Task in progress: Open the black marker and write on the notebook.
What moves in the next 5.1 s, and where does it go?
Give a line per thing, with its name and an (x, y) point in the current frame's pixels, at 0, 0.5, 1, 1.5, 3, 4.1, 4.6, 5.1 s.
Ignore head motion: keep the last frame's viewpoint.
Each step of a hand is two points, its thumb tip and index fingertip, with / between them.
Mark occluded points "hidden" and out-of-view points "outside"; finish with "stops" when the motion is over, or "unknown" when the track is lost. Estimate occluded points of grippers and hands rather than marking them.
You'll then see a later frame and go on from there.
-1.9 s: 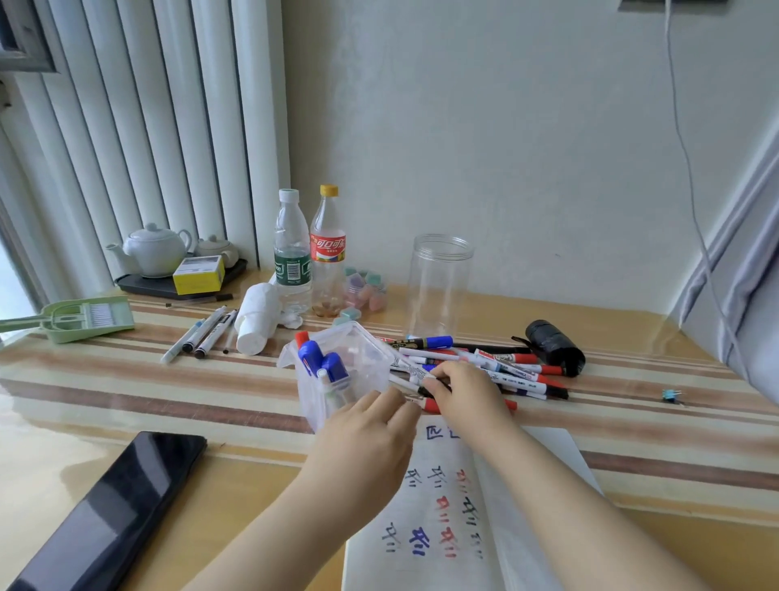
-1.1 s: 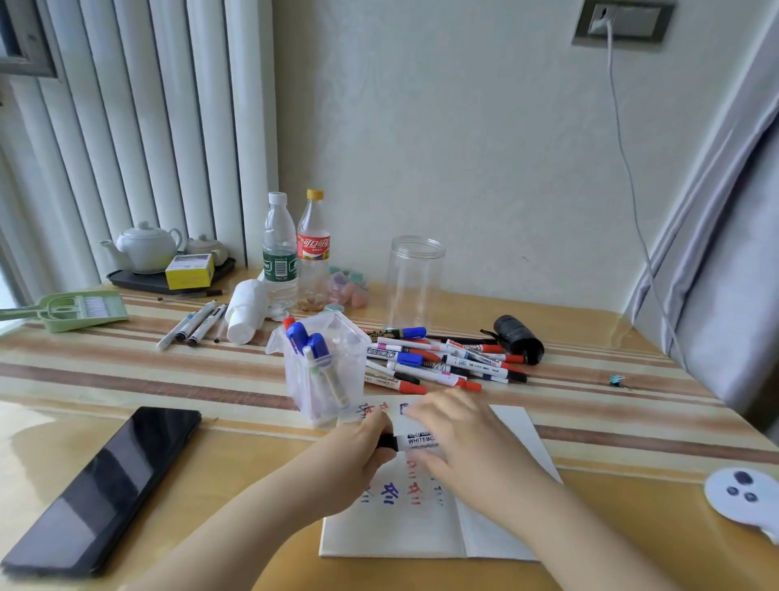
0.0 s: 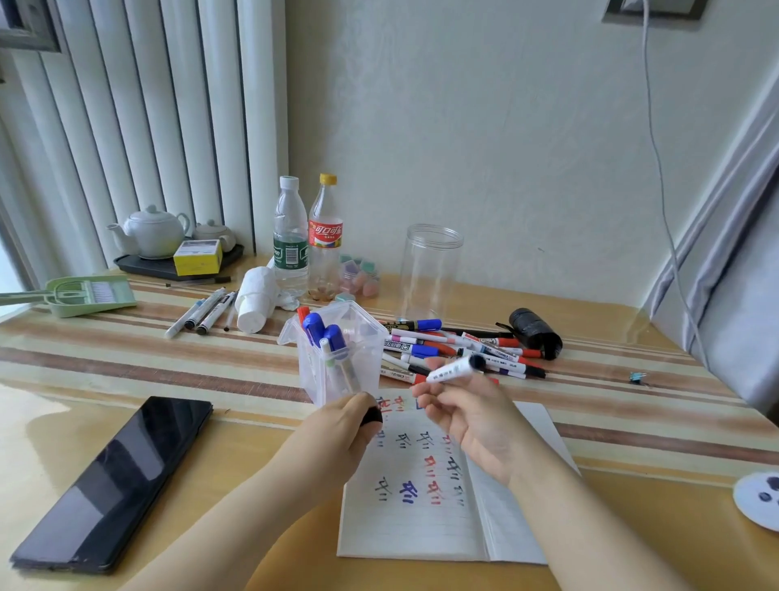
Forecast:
white marker with black ends: (453, 369) (441, 400) (440, 406) (439, 405) (461, 388) (484, 397) (384, 332) (336, 325)
black marker cap: (371, 416) (367, 440) (364, 448) (363, 447) (364, 423) (407, 427) (332, 338) (323, 306)
left hand: (379, 411)/(377, 408) (371, 446)/(380, 433) (371, 453)/(377, 444) (370, 451)/(378, 439) (378, 425)/(380, 414) (423, 437)/(428, 443) (348, 349)/(349, 343) (327, 307)/(326, 295)
right hand: (431, 386)/(420, 366) (403, 386)/(413, 409) (399, 396)/(421, 412) (402, 399)/(422, 411) (417, 379)/(437, 396) (427, 409)/(464, 425) (415, 334)/(396, 355) (418, 343)/(404, 361)

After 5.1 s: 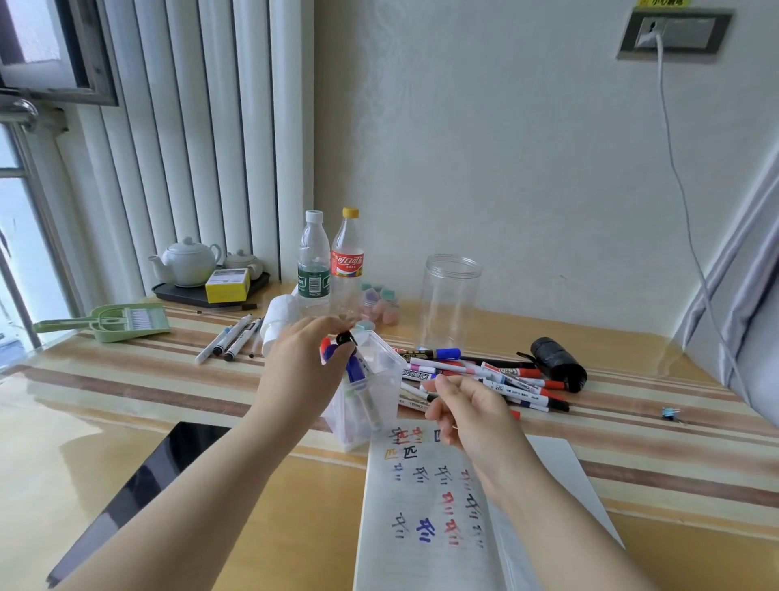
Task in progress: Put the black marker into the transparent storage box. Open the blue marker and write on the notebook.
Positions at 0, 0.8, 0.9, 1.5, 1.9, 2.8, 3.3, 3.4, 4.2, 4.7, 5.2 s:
black marker cap: (343, 338) (353, 358) stops
blue marker with black and gold barrel: (426, 355) (419, 355) (419, 356) (490, 411) (449, 490) (478, 440) (483, 423) (481, 428) (476, 433) stops
blue marker cap: (448, 353) (445, 391) (444, 396) (442, 429) (432, 483) (402, 453) (407, 458) (407, 459) (416, 490) stops
left hand: (347, 339)/(346, 327) (437, 435)/(442, 415) (432, 433)/(439, 411) (456, 420)/(450, 404) (440, 480)/(434, 480) (411, 445)/(410, 438) (415, 462)/(416, 454) (415, 464)/(416, 455) (431, 492)/(441, 466) stops
right hand: (435, 376)/(421, 393) (439, 351)/(425, 342) (439, 351)/(426, 343) (455, 427)/(448, 425) (439, 509)/(435, 490) (470, 412)/(445, 402) (449, 408)/(446, 423) (442, 415)/(448, 432) (437, 432)/(455, 443) stops

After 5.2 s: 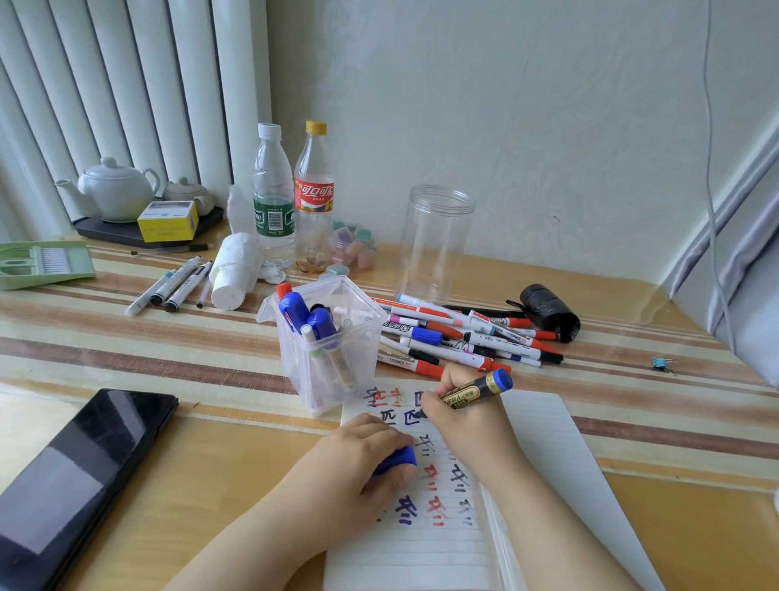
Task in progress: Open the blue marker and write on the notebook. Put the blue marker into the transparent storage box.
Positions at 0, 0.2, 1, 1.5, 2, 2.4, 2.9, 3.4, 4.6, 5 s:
blue marker with black and gold barrel: (466, 394) (482, 390) (492, 392) (479, 391) (377, 277) (327, 294) (350, 322) stops
blue marker cap: (397, 459) (394, 453) (406, 425) (412, 430) (307, 296) (300, 267) (367, 310) stops
blue marker with white barrel: (402, 330) (402, 330) (402, 330) (402, 330) (402, 330) (402, 330) (404, 329) (407, 327) (465, 442) (495, 368)
blue marker cap: (426, 335) (426, 335) (426, 335) (426, 335) (426, 335) (426, 335) (426, 335) (433, 333) (374, 451) (402, 421)
left hand: (416, 467)/(427, 435) (413, 459)/(421, 435) (429, 434)/(444, 439) (435, 454)/(413, 475) (327, 295)/(309, 290) (314, 267)/(309, 252) (420, 351)/(436, 323) (423, 400)/(430, 388) (395, 449)/(380, 450) (415, 417)/(413, 393)
right hand: (424, 396)/(443, 409) (437, 384)/(454, 400) (419, 402)/(453, 436) (444, 375)/(477, 412) (445, 302)/(406, 345) (453, 345)/(443, 368) (468, 345)/(458, 334) (430, 328)/(436, 325) (463, 452)/(454, 371) (477, 378)/(455, 358)

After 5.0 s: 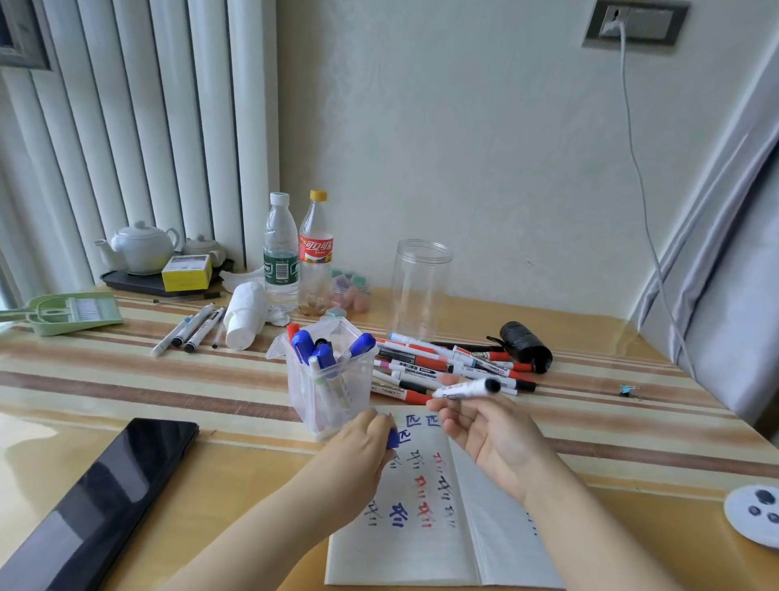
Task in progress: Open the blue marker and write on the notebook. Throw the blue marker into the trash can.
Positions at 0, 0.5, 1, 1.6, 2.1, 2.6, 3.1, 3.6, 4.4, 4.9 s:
blue marker with white barrel: (465, 389) (463, 413) (468, 419) (484, 411) (498, 394) (481, 403) (514, 419) (467, 416) hidden hidden
blue marker cap: (392, 439) (421, 470) (422, 470) (410, 449) (406, 422) (394, 452) (443, 455) (407, 461) hidden hidden
left hand: (402, 434)/(401, 415) (413, 484)/(435, 457) (396, 503)/(427, 468) (412, 454)/(429, 434) (420, 423)/(418, 418) (413, 457)/(407, 453) (467, 463)/(459, 468) (438, 460)/(431, 455) unknown
right hand: (453, 399)/(434, 383) (422, 403)/(426, 417) (433, 415)/(448, 427) (445, 392)/(460, 415) (439, 392)/(471, 411) (430, 400)/(460, 435) (454, 424)/(494, 451) (419, 427)/(428, 447) unknown

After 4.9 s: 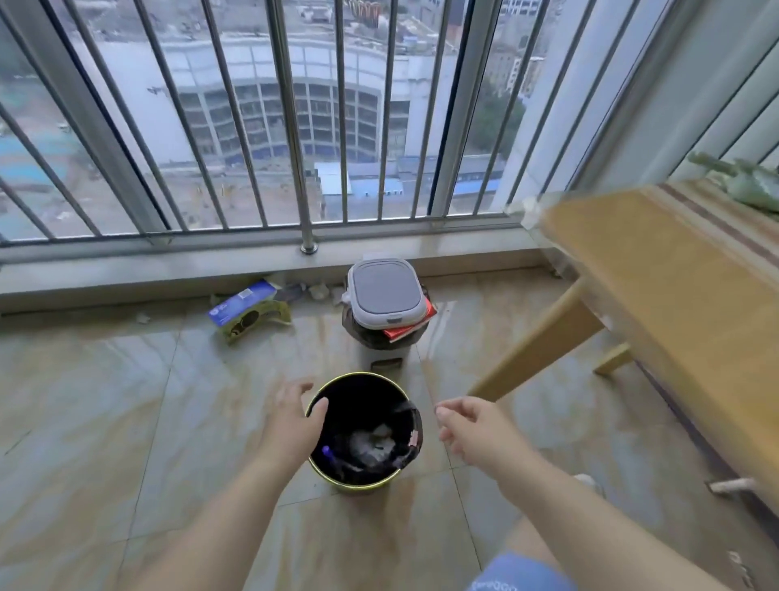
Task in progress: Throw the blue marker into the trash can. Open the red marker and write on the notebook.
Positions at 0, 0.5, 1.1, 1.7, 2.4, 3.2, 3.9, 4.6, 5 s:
left hand: (324, 398)/(312, 383) outside unknown
right hand: (438, 409)/(431, 412) outside outside outside outside outside outside outside unknown

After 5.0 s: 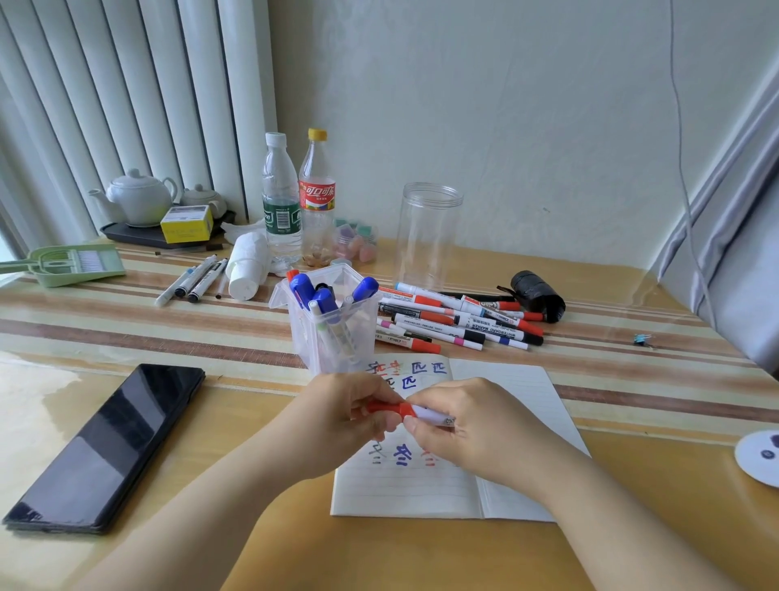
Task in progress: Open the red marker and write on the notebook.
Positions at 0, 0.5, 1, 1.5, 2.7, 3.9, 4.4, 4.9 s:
red marker with white barrel: (416, 412) (408, 403) (409, 402) (394, 391) (386, 402) (423, 411) (507, 348) (483, 352)
left hand: (394, 413)/(410, 413) (381, 407)/(384, 398) (367, 391)/(374, 397) (349, 382)/(354, 376) (360, 361)/(345, 346) (417, 348)/(417, 335) (396, 363)/(402, 366) (393, 373)/(404, 372)
right hand: (405, 418)/(422, 432) (421, 416)/(417, 399) (419, 415)/(417, 398) (422, 413)/(418, 391) (403, 426)/(395, 432) (411, 420)/(408, 430) (458, 350)/(484, 352) (430, 351)/(436, 363)

